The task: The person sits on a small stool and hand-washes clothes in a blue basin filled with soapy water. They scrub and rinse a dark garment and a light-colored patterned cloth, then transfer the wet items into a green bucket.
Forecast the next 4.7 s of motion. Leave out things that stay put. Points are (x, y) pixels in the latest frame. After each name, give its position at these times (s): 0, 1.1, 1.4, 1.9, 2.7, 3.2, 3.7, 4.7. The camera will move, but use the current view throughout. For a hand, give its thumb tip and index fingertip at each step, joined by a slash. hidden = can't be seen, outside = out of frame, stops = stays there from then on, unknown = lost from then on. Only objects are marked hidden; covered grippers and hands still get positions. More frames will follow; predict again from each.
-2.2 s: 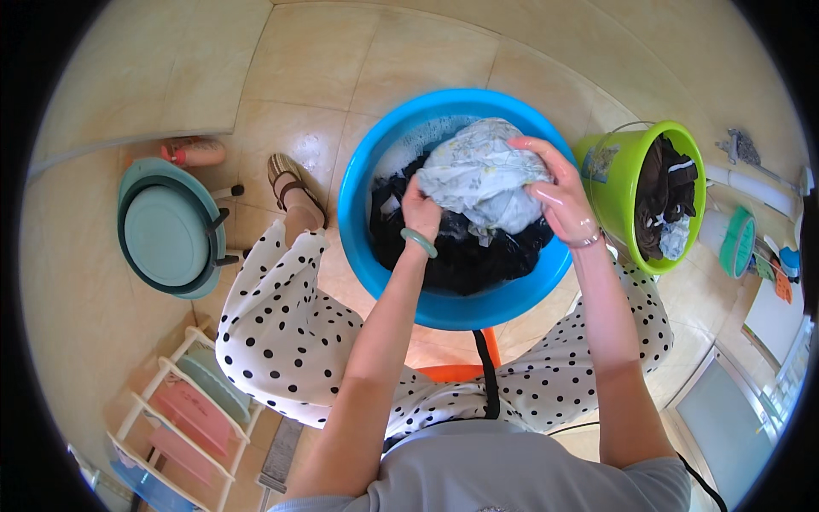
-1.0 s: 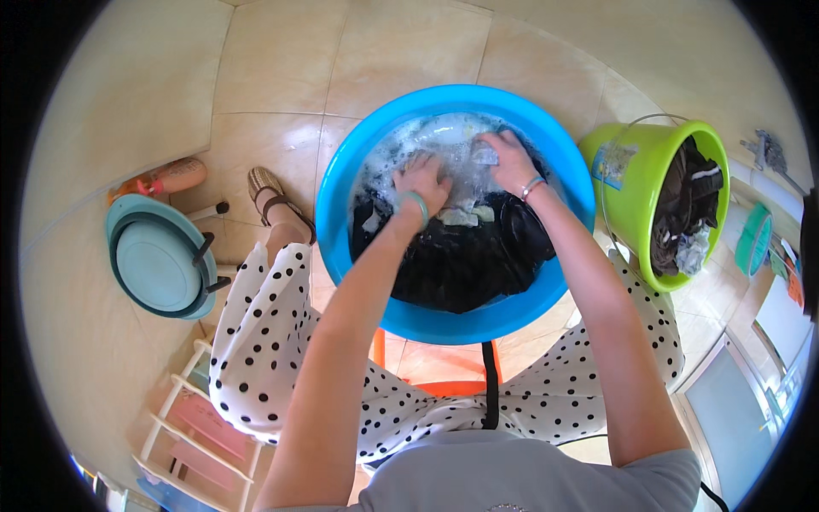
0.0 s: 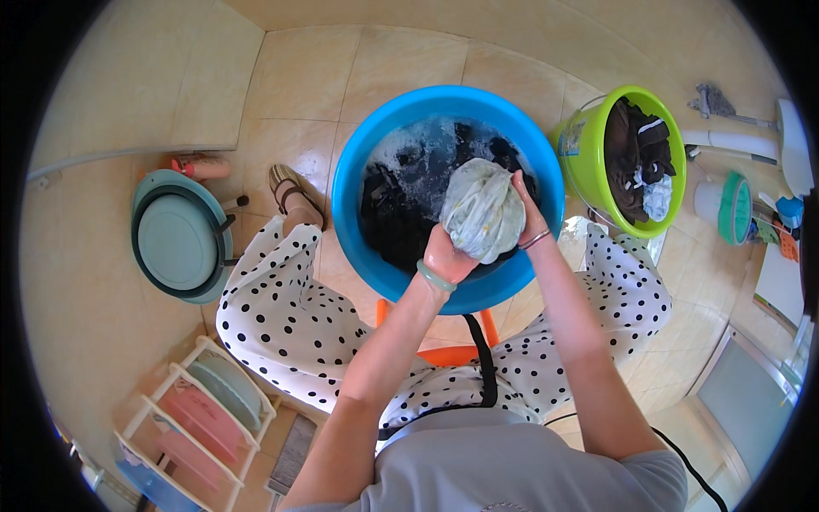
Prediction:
light patterned cloth: (482, 209) (486, 225) (482, 232) (498, 203) (497, 257) (478, 277) (479, 262) (661, 162)
left hand: (460, 202)/(485, 190) (468, 209)/(489, 206) (465, 212)/(482, 208) (469, 187)/(459, 174) (516, 324)/(528, 327) (494, 331)/(496, 327) (481, 311)/(489, 307) (656, 152)/(636, 114)
right hand: (515, 172)/(493, 165) (534, 184)/(505, 160) (496, 202)/(501, 193) (537, 184)/(529, 179) (474, 193)/(472, 225) (443, 219)/(451, 251) (455, 202)/(458, 237) (689, 165)/(690, 155)

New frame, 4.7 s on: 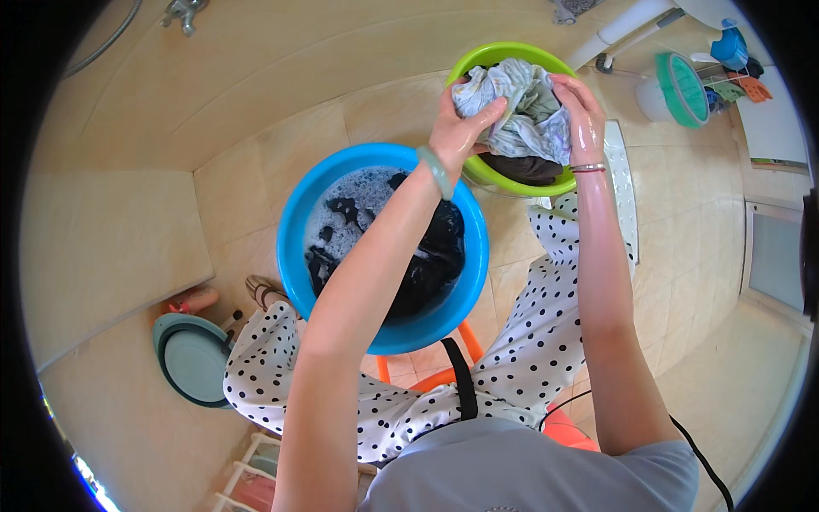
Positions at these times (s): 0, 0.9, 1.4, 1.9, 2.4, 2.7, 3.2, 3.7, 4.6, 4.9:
light patterned cloth: (514, 109) (505, 123) stops
small black garment with straps: hidden (363, 235) (374, 264) (374, 262) (360, 261) (364, 240) (393, 248) (381, 221) (378, 228) (375, 230)
large black garment: (435, 256) (414, 235) (448, 233) (432, 237) (440, 261) (447, 283) stops
left hand: (496, 104)/(471, 84) (374, 233)/(352, 210) (374, 278)/(364, 266) (372, 283)/(368, 276) (343, 249)/(342, 248) (375, 273)/(373, 262) (381, 252)/(401, 256) (342, 258)/(337, 254) (345, 260)/(347, 257) (346, 261)/(346, 259)
right hand: (555, 88)/(553, 78) (411, 193)/(398, 172) (419, 245)/(424, 233) (450, 221)/(443, 211) (434, 261)/(439, 250) (386, 212)/(384, 237) (384, 223)/(376, 226) (420, 214)/(424, 207) (417, 214)/(418, 208) (416, 208)/(415, 204)

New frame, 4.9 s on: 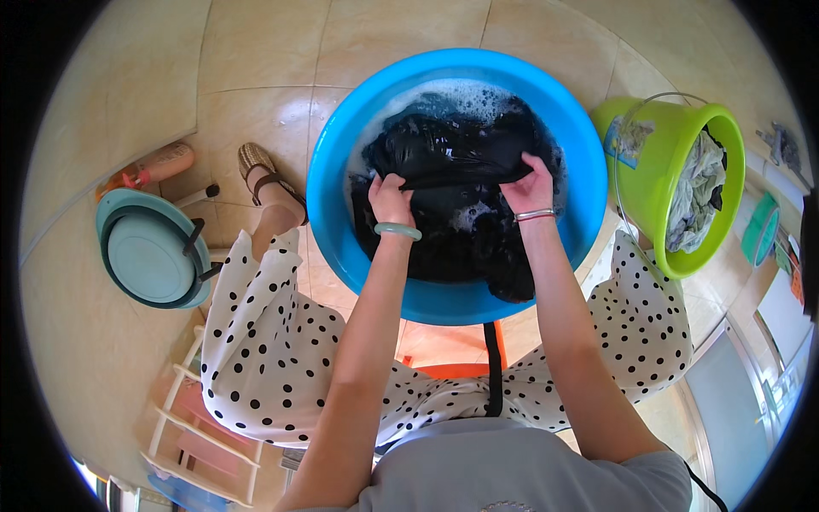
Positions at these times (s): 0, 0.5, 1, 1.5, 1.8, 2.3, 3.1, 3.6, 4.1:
small black garment with straps: (456, 152) (456, 154) (472, 161) (473, 198) (456, 205) (470, 188) (455, 206) (468, 197) (457, 197)
left hand: (397, 174)/(397, 171) (427, 140)/(405, 164) (461, 173)/(491, 169) (453, 205)/(476, 198) (440, 200)/(473, 197) (429, 196)/(454, 183) (438, 195)/(448, 204) (477, 218)/(474, 214) (466, 226)/(480, 221)
right hand: (518, 155)/(519, 150) (495, 132)/(514, 141) (474, 172)/(485, 180) (465, 192)/(473, 199) (448, 224)/(464, 232) (502, 182)/(504, 179) (453, 227)/(460, 235) (470, 184)/(481, 200) (456, 212)/(470, 220)

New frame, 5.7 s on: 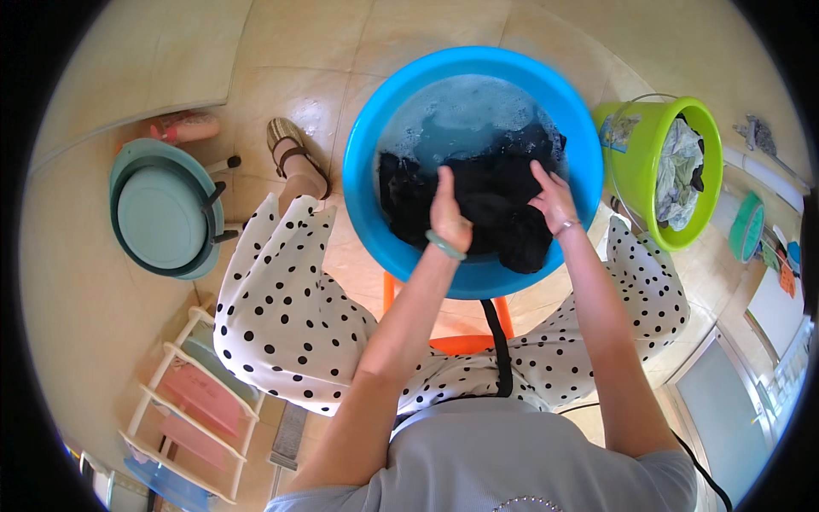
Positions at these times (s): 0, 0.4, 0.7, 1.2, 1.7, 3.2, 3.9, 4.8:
small black garment with straps: (486, 189) (502, 191) (487, 166) (497, 158) (458, 133) (458, 150) (474, 144) (463, 133)
left hand: (450, 170)/(473, 167) (436, 163)/(476, 166) (519, 195)/(521, 192) (457, 188)/(458, 167) (471, 139)/(470, 135) (461, 161)/(472, 165) (439, 123)/(452, 122) (456, 143)/(460, 153)
right hand: (534, 165)/(529, 174) (570, 170)/(548, 158) (501, 175)/(511, 174) (523, 114)/(520, 102) (485, 131)/(493, 124) (474, 132)/(479, 151) (494, 125)/(499, 126) (453, 172)/(458, 171)

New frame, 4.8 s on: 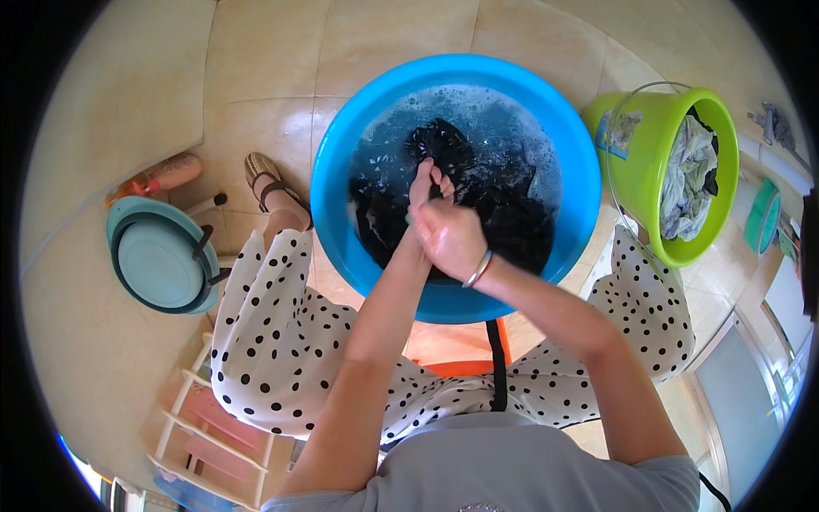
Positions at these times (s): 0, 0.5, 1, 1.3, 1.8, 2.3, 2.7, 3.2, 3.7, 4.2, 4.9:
small black garment with straps: (439, 152) (453, 164) (459, 193) (459, 226) (501, 225) (517, 242) (506, 249) (525, 294) (533, 311) (527, 278) (502, 215)
left hand: (436, 161)/(441, 172) (433, 164)/(423, 148) (420, 137)/(459, 135) (443, 179)/(453, 180) (476, 219)/(493, 206) (496, 228)/(505, 210) (532, 256)/(540, 228) (517, 263)/(564, 258) (555, 297)/(569, 304) (555, 303)/(548, 279) (529, 247)/(511, 204)
right hand: (428, 201)/(434, 198) (487, 142)/(494, 132) (456, 240)/(457, 235) (481, 342)/(475, 340) (549, 191)/(519, 160) (521, 207)/(537, 181) (496, 201)/(491, 162) (628, 239)/(541, 164) (542, 238)/(509, 184) (509, 237)/(500, 258) (548, 157)/(503, 160)

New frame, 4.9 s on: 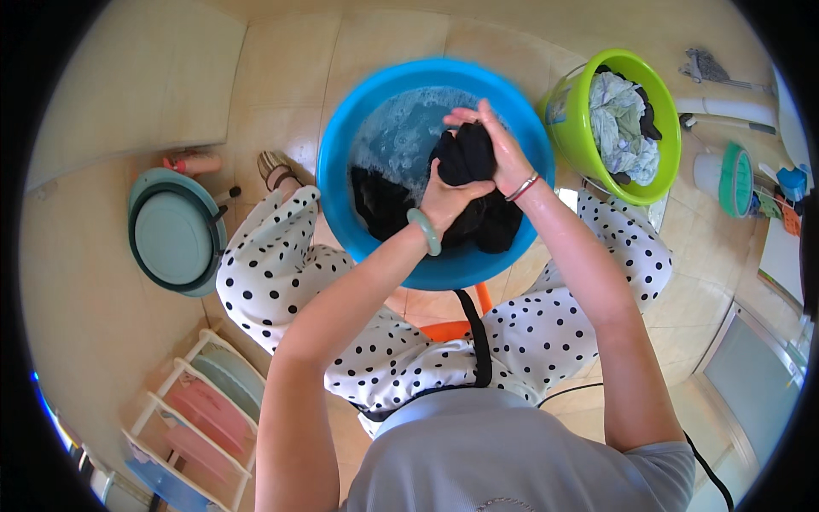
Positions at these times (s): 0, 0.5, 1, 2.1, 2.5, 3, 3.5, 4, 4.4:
small black garment with straps: (465, 155) (601, 90) (627, 115) stops
large black garment: (494, 223) (494, 223) (494, 223) (499, 190) (610, 305) (486, 154) (450, 170) (464, 176) (441, 155)
left hand: (490, 181)/(475, 157) (594, 78)/(595, 80) (469, 109)/(455, 104) (409, 217)/(407, 199) (455, 222)/(440, 176) (414, 167)/(422, 146) (432, 161)/(455, 166) (433, 173)/(445, 176) (375, 131)/(395, 129)
right hand: (488, 104)/(461, 118) (590, 95)/(614, 78) (609, 112)/(650, 117) (534, 158)/(525, 156) (736, 210)/(708, 134) (548, 145)/(545, 101) (438, 182)/(446, 189) (460, 165)/(464, 178) (475, 187)/(485, 165)

